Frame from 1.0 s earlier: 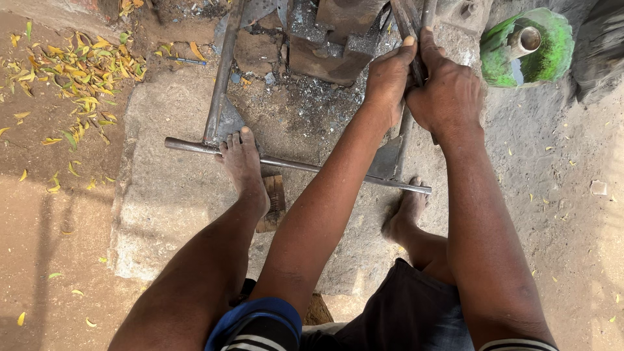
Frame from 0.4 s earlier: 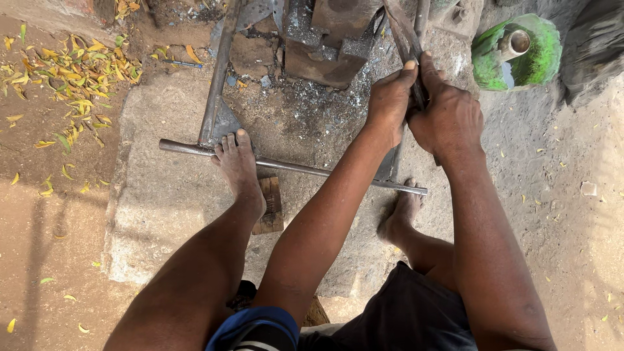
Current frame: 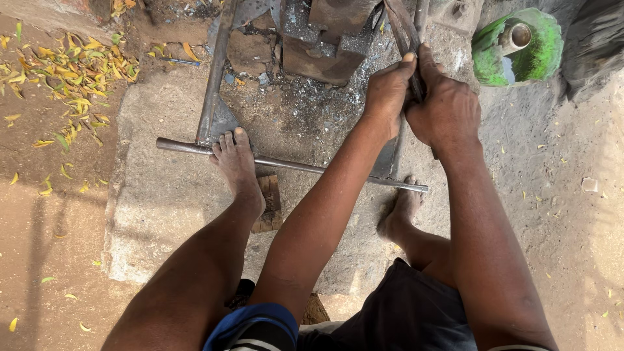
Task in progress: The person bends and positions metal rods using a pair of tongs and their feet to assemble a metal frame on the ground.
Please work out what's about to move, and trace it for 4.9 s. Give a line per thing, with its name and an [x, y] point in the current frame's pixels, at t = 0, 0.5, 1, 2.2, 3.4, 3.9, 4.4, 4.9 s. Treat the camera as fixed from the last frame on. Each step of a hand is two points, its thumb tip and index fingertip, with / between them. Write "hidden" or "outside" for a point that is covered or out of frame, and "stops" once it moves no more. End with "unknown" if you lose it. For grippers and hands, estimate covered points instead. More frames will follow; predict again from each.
long metal tongs: [412, 59] [402, 76] [372, 75] [377, 63] [379, 82] stops
left hand: [411, 56]/[424, 62] [415, 79]/[410, 106] [383, 79]/[385, 101] [380, 70]/[386, 99] [388, 89]/[386, 107] [385, 92]/[381, 112] [381, 90]/[378, 108] [381, 97]/[375, 110]
right hand: [418, 102]/[423, 47] [408, 128]/[399, 95] [377, 134]/[369, 105] [378, 121]/[378, 81] [376, 129]/[373, 117] [375, 126]/[372, 102] [367, 126]/[364, 106] [363, 131]/[365, 114]

